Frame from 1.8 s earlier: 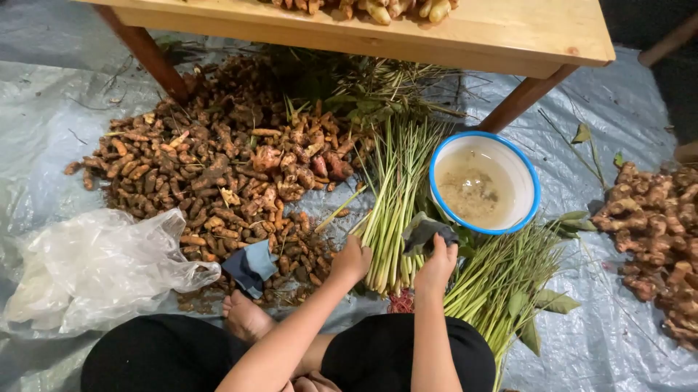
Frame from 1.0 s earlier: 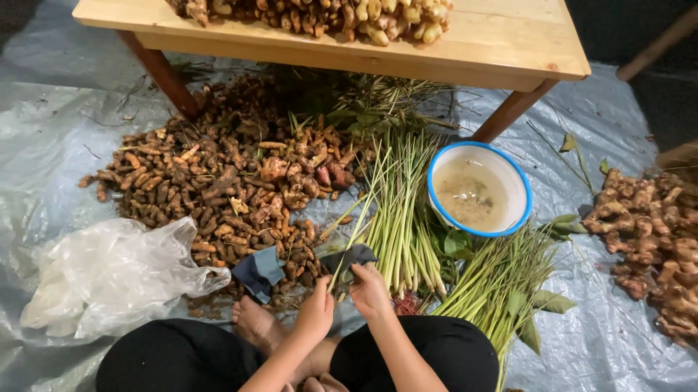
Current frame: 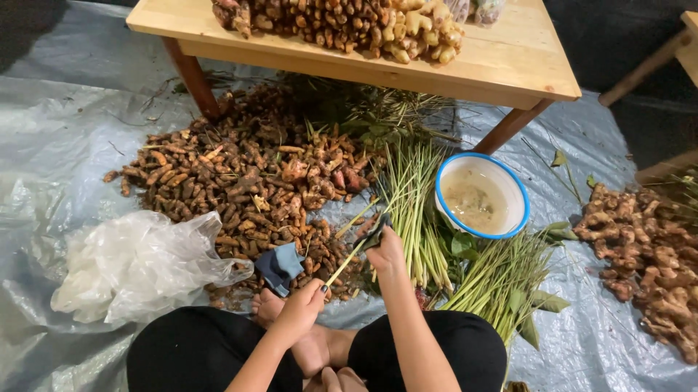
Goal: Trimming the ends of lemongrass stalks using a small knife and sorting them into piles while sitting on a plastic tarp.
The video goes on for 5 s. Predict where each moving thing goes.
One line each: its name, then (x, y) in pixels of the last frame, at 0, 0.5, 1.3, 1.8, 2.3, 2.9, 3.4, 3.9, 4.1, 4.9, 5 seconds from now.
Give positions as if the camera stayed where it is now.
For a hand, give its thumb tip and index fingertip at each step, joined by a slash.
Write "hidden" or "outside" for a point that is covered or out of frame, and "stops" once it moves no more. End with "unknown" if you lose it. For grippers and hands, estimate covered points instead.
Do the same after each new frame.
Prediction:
dark grey wiping cloth: (375, 231) (390, 203) (355, 247) (383, 214) (356, 252) (339, 263) (333, 275) (345, 274) (343, 282) (377, 235) (371, 232)
slender pale green lemongrass stalk: (373, 233) (364, 231) (349, 199) (385, 208) (379, 199) (322, 190) (292, 177) (316, 166) (319, 165) (384, 182) (389, 200)
left hand: (321, 294)/(327, 293) (290, 309)/(296, 317) (311, 274)/(319, 280) (337, 281)/(343, 292) (338, 274)/(342, 283) (333, 233)/(331, 232) (310, 227)/(322, 225) (324, 241)/(337, 222) (335, 260)/(349, 250) (340, 267)/(344, 266) (346, 273)/(352, 264)
right hand: (382, 221)/(376, 216) (399, 194)/(393, 187) (371, 238)/(360, 235) (397, 202)/(386, 204) (361, 243)/(357, 238) (335, 261)/(327, 259) (331, 277)/(326, 284) (345, 270)/(331, 277) (349, 271)/(339, 284) (389, 239)/(371, 228) (390, 235)/(370, 221)

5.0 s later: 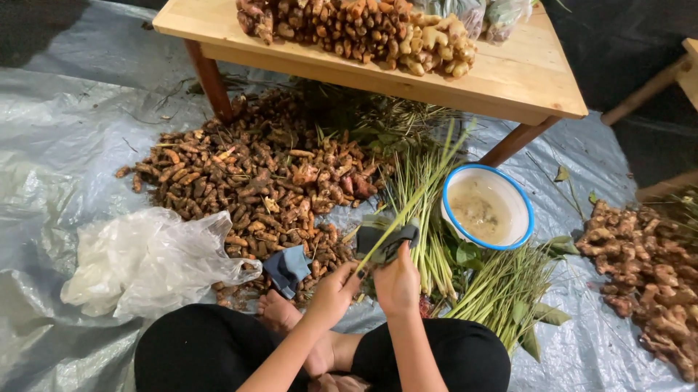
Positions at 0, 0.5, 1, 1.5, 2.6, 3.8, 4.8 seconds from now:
dark grey wiping cloth: (387, 240) (386, 254) (410, 232) (429, 218) (376, 245) (345, 285) (349, 290)
slender pale green lemongrass stalk: (406, 208) (403, 228) (397, 247) (387, 249) (381, 242) (314, 192) (283, 172)
left hand: (360, 278)/(366, 270) (357, 290)/(356, 292) (329, 313)/(336, 307) (299, 326)/(310, 328) (329, 307)/(336, 299) (335, 265)/(333, 258) (317, 237)/(327, 238)
right hand: (406, 243)/(387, 228) (387, 257)/(383, 259) (416, 232)/(405, 229) (434, 216)/(428, 214) (381, 246)/(372, 244) (342, 283)/(341, 312) (347, 295)/(342, 292)

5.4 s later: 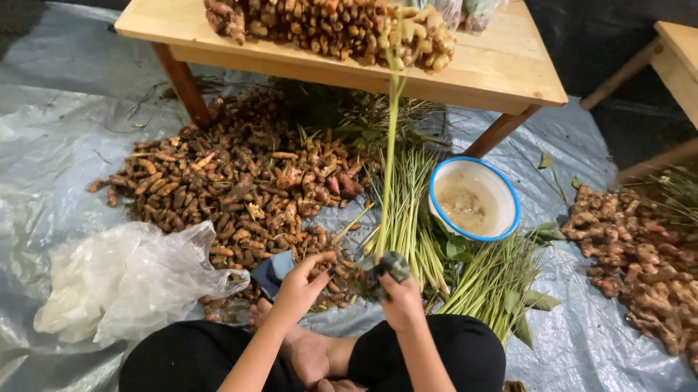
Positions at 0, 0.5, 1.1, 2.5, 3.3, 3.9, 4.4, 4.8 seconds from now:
dark grey wiping cloth: (387, 273) (473, 153) (462, 76) (443, 246) (436, 260) (408, 262) (382, 241) (373, 255)
slender pale green lemongrass stalk: (390, 152) (505, 68) (472, 25) (485, 49) stops
yellow-green lemongrass stalk with a dry brown leaf: hidden hidden hidden hidden hidden (367, 211) (384, 222) (385, 230)
left hand: (328, 277)/(334, 255) (301, 276)/(307, 269) (305, 266)/(310, 263) (355, 274)/(363, 270) (379, 264)/(377, 273) (337, 288)/(345, 277) (339, 304)/(336, 286) (349, 300)/(353, 308)
right hand: (382, 277)/(381, 262) (473, 147)/(477, 143) (460, 84)/(466, 88) (458, 242)/(451, 240) (447, 255)/(438, 251) (419, 260)/(413, 263) (394, 248)/(383, 241) (377, 248)/(368, 253)

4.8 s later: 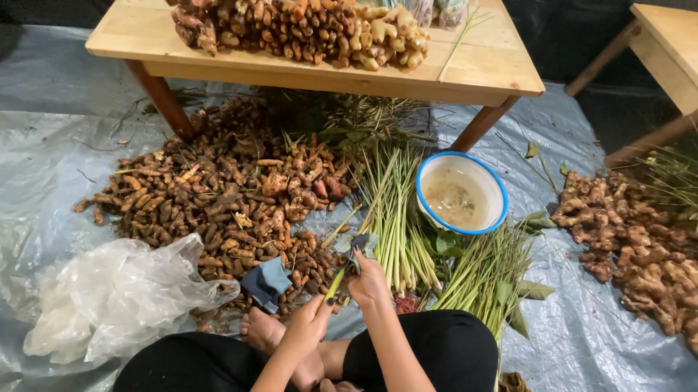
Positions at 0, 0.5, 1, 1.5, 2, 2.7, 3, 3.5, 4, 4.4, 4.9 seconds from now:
dark grey wiping cloth: (353, 257) (358, 250) (371, 231) (370, 220) (389, 232) (363, 234) (361, 241) (334, 273) (318, 305) (315, 316) (330, 307)
yellow-green lemongrass stalk with a dry brown leaf: (363, 231) (356, 253) (338, 265) (327, 272) (307, 245) (362, 233) (363, 233) (355, 204) (268, 208) (235, 218) (255, 190)
left hand: (330, 305)/(335, 312) (302, 321)/(308, 335) (270, 349)/(272, 362) (253, 354)/(252, 370) (250, 333)/(258, 342) (309, 316)/(320, 322) (313, 318)/(322, 320) (315, 302)/(320, 317) (295, 275)/(304, 278) (275, 272)/(284, 272) (299, 290)/(312, 270)
right hand: (357, 249)/(348, 256) (363, 243)/(354, 244) (374, 225)/(368, 226) (376, 215)/(371, 216) (394, 229)/(388, 227) (367, 230)/(356, 233) (363, 236)/(354, 239) (338, 273)/(327, 288) (312, 309)/(307, 324) (314, 325)/(309, 332) (329, 314)/(322, 330)

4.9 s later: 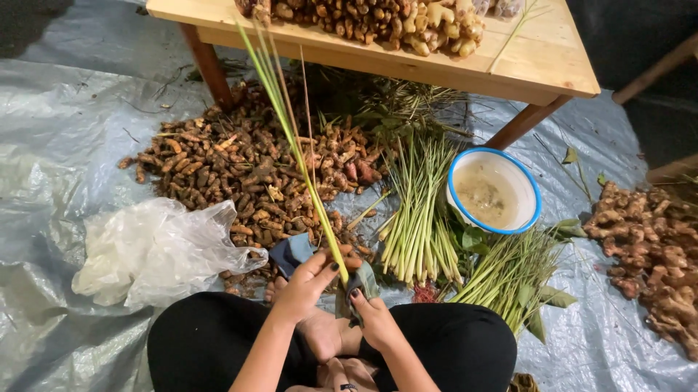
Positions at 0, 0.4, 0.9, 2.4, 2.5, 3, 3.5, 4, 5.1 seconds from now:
dark grey wiping cloth: (359, 287) (361, 287) (371, 279) (383, 260) (386, 260) (372, 268) (402, 247) (396, 243) (474, 206)
yellow-green lemongrass stalk with a dry brown leaf: (301, 163) (290, 170) (287, 174) (444, 182) (447, 182) (412, 209) (409, 236) (404, 234) (342, 257)
left hand: (338, 265)/(351, 248) (342, 270)/(346, 263) (339, 266)/(342, 256) (332, 272)/(325, 258) (341, 276)/(340, 265) (353, 289)/(344, 285) (336, 314)/(341, 295) (331, 304)/(341, 311) (265, 326)/(276, 335)
right hand: (357, 294)/(349, 308) (357, 292)/(354, 305) (368, 279)/(370, 270) (375, 274)/(372, 268) (381, 264)/(375, 262) (368, 271)/(362, 269) (399, 247)/(396, 242) (395, 236)/(393, 234) (481, 198)/(475, 198)

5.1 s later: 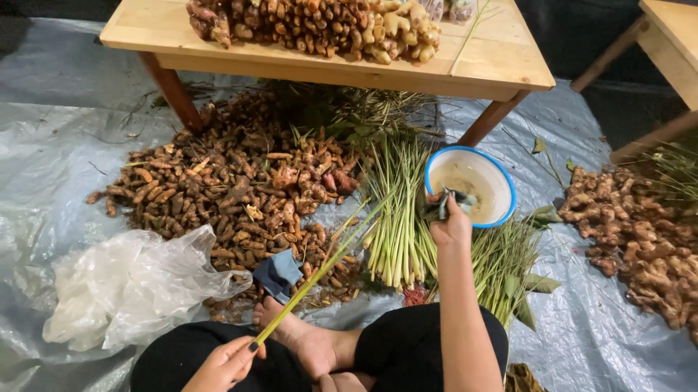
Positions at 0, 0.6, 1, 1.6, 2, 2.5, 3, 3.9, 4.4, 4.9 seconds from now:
dark grey wiping cloth: (448, 204) (356, 245) (383, 232) (356, 272) (334, 292) (339, 299) (359, 296) (467, 123) (462, 72) (465, 80)
yellow-green lemongrass stalk with a dry brown leaf: (325, 267) (365, 214) (386, 215) (357, 175) (240, 200) (248, 189) (288, 172) (483, 45) (467, 38) (459, 39)
left hand: (251, 348)/(264, 355) (323, 289)/(330, 291) (333, 303)/(344, 307) (324, 283)/(318, 267) (304, 268)/(316, 268) (305, 263)/(316, 262) (328, 253)/(338, 256) (309, 278)/(318, 274) unknown
right hand: (454, 195)/(448, 196) (364, 241)/(351, 238) (384, 226)/(374, 228) (351, 277)/(340, 279) (329, 305)/(324, 303) (335, 305)/(335, 315) (352, 299)/(344, 298) (460, 125)/(453, 137) (457, 73)/(464, 79) (461, 81)/(460, 84)

